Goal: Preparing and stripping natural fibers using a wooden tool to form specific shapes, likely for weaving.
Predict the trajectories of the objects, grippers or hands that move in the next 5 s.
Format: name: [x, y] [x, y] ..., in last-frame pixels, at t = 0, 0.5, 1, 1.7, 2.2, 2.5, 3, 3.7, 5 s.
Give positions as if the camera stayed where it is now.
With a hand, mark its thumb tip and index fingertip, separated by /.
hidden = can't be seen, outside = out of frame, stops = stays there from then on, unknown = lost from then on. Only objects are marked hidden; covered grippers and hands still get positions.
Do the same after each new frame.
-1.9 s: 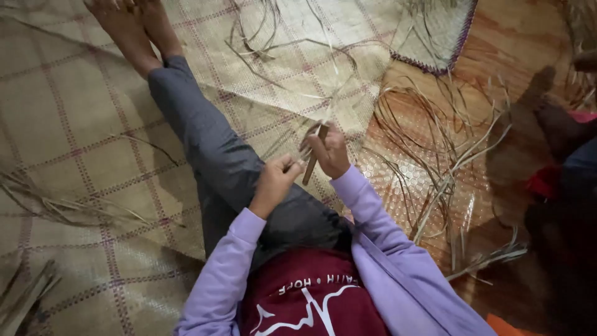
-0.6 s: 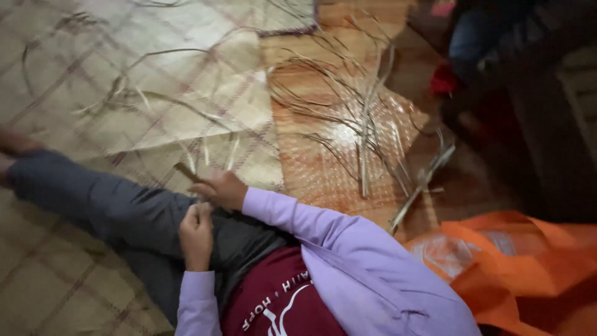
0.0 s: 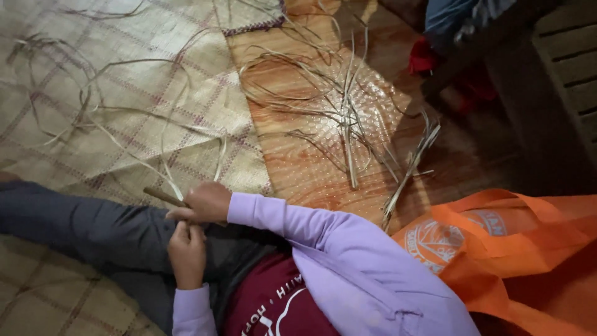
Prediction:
flat wooden stick tool: [185, 206] [181, 200] [171, 208] [194, 189] [235, 136] [233, 143] [194, 217] [210, 173] [230, 219]
bunch of pale fiber strips: [174, 185] [167, 184] [164, 185] [199, 216] [138, 262] [175, 226] [176, 224] [217, 225] [205, 222]
left hand: [195, 227]/[199, 231] [201, 225]/[202, 230] [192, 231]/[197, 239] [210, 243]/[220, 245] outside [192, 259]/[203, 267] [200, 244]/[206, 268] [217, 268]/[222, 284] [228, 253]/[231, 252]
right hand: [171, 216]/[197, 209] [172, 211]/[192, 206] [171, 218]/[174, 209] [195, 195]/[187, 190] [223, 137]/[242, 147] [221, 141]/[224, 148] [180, 227]/[201, 229] [197, 178]/[225, 178] [211, 234]/[220, 235]

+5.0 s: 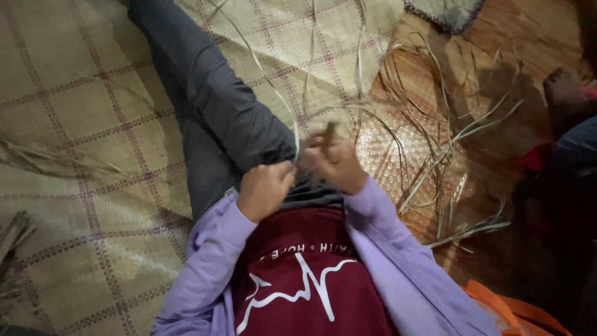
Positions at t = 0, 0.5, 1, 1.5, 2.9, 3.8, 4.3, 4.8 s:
flat wooden stick tool: [323, 152] [299, 157] [322, 104] [365, 82] [391, 85] [283, 138] [325, 108] [377, 94]
bunch of pale fiber strips: [296, 138] [320, 120] [313, 160] [289, 173] [309, 146] [293, 108] [297, 163] [276, 135]
left hand: [291, 177]/[289, 177] [290, 178]/[287, 177] [296, 196]/[288, 217] [223, 213]/[211, 236] [287, 174]/[270, 190] [284, 167]/[282, 175] [280, 196]/[269, 222] [259, 169]/[259, 181]
right hand: [301, 152]/[302, 158] [284, 154]/[303, 161] [311, 97]/[328, 116] [353, 74]/[362, 95] [383, 74]/[369, 86] [272, 141]/[291, 151] [306, 98]/[324, 117] [357, 79]/[357, 107]

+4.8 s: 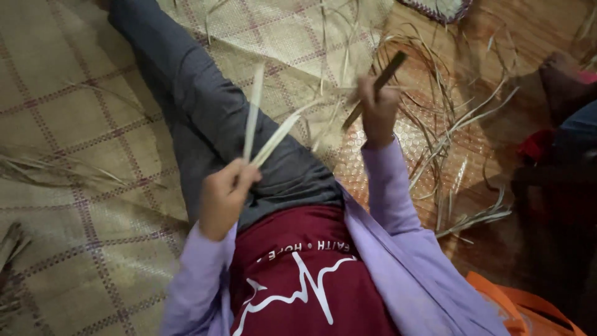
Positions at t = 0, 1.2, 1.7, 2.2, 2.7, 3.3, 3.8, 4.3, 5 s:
flat wooden stick tool: [374, 91] [313, 134] [293, 131] [330, 108] [356, 89] [381, 121] [280, 141] [365, 95] [307, 145]
bunch of pale fiber strips: [272, 135] [300, 120] [272, 125] [285, 151] [247, 128] [300, 131] [261, 128] [275, 174] [271, 130]
left hand: [256, 170]/[256, 182] [299, 164]/[289, 174] [291, 163]/[293, 174] [260, 208]/[260, 210] [210, 177]/[217, 183] [286, 165]/[274, 177] [285, 174]/[274, 191] [203, 227]/[201, 238] [294, 168]/[281, 185]
right hand: [354, 77]/[354, 105] [304, 121]/[302, 150] [278, 134]/[291, 137] [319, 98]/[321, 105] [340, 83]/[345, 97] [349, 160]/[363, 136] [269, 145]/[288, 152] [358, 87]/[360, 98] [294, 140]/[290, 152]

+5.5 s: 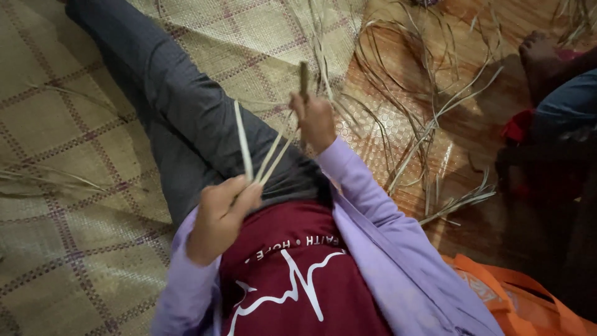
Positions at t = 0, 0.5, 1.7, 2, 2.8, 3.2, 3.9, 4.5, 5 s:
flat wooden stick tool: [304, 103] [350, 85] [350, 88] [376, 85] [305, 114] [364, 82] [328, 124] [282, 144] [311, 111]
bunch of pale fiber strips: [268, 157] [248, 144] [255, 188] [266, 155] [262, 164] [248, 148] [292, 145] [294, 115] [283, 146]
left hand: [260, 187]/[253, 210] [228, 186]/[221, 200] [163, 281]/[159, 280] [219, 200]/[230, 207] [207, 209]/[194, 223] [132, 218]/[141, 223] [272, 155]/[266, 151] [273, 163]/[272, 160] [267, 175]/[261, 191]
right hand: [289, 96]/[293, 108] [342, 73]/[333, 77] [347, 77]/[339, 88] [380, 68]/[355, 77] [290, 111]/[290, 118] [361, 66]/[353, 81] [318, 110]/[303, 122] [263, 137]/[281, 148] [297, 99]/[300, 105]

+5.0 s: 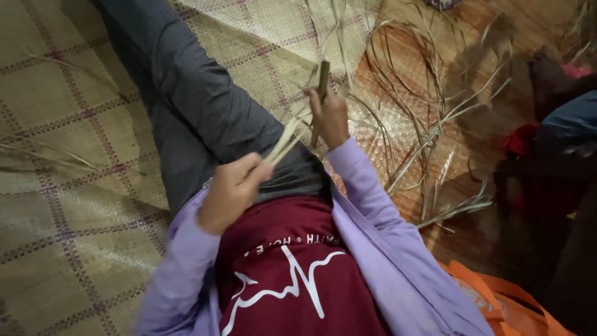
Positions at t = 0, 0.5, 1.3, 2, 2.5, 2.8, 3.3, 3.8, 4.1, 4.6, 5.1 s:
flat wooden stick tool: [319, 104] [366, 83] [284, 127] [360, 79] [281, 147] [280, 132] [278, 138] [324, 89] [363, 77] [272, 173] [314, 114]
bunch of pale fiber strips: [289, 138] [243, 126] [330, 106] [270, 167] [330, 117] [334, 116] [334, 121] [276, 161] [261, 149] [275, 131] [244, 140]
left hand: [272, 166]/[265, 182] [217, 172]/[217, 181] [280, 162]/[272, 179] [201, 217]/[203, 233] [279, 172]/[270, 184] [279, 164]/[267, 184] [278, 175]/[264, 189] [211, 223]/[198, 241] [171, 227]/[165, 250] [250, 170]/[264, 179] [24, 264]/[24, 242]
right hand: [306, 90]/[308, 97] [356, 73]/[358, 79] [268, 123]/[286, 134] [350, 69]/[347, 81] [261, 143]/[281, 153] [262, 130]/[283, 139] [265, 137]/[278, 146] [314, 77]/[314, 81] [361, 58]/[352, 71] [267, 155]/[254, 143] [302, 123]/[302, 119]

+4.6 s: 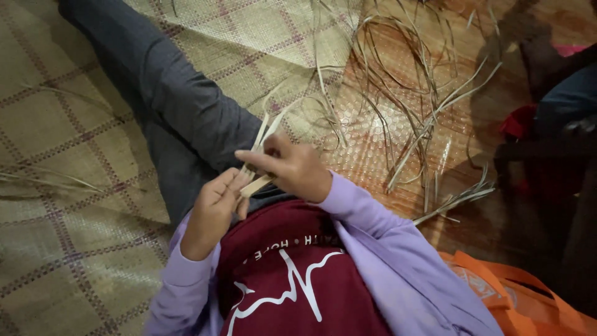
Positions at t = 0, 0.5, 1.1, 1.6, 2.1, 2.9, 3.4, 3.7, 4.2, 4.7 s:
flat wooden stick tool: [263, 181] [304, 120] [309, 136] [312, 140] [321, 139] [304, 129] [436, 47] [356, 105] [463, 55] [318, 126]
bunch of pale fiber strips: [263, 140] [237, 150] [250, 132] [283, 150] [288, 140] [277, 131] [237, 131] [267, 134] [234, 138] [256, 140]
left hand: [241, 180]/[256, 187] [25, 287]/[23, 266] [249, 150]/[248, 126] [276, 157]/[274, 157] [274, 158]/[275, 158] [266, 150]/[268, 149] [232, 146]/[230, 146] [261, 151]/[258, 148] [204, 153]/[201, 158] [245, 150]/[248, 152]
right hand: [258, 164]/[242, 153] [293, 129]/[292, 125] [306, 138]/[305, 134] [313, 138]/[298, 134] [299, 133]/[299, 143] [289, 121]/[292, 129] [426, 32]/[420, 35] [327, 99]/[328, 88] [491, 23]/[475, 43] [304, 107]/[298, 123]

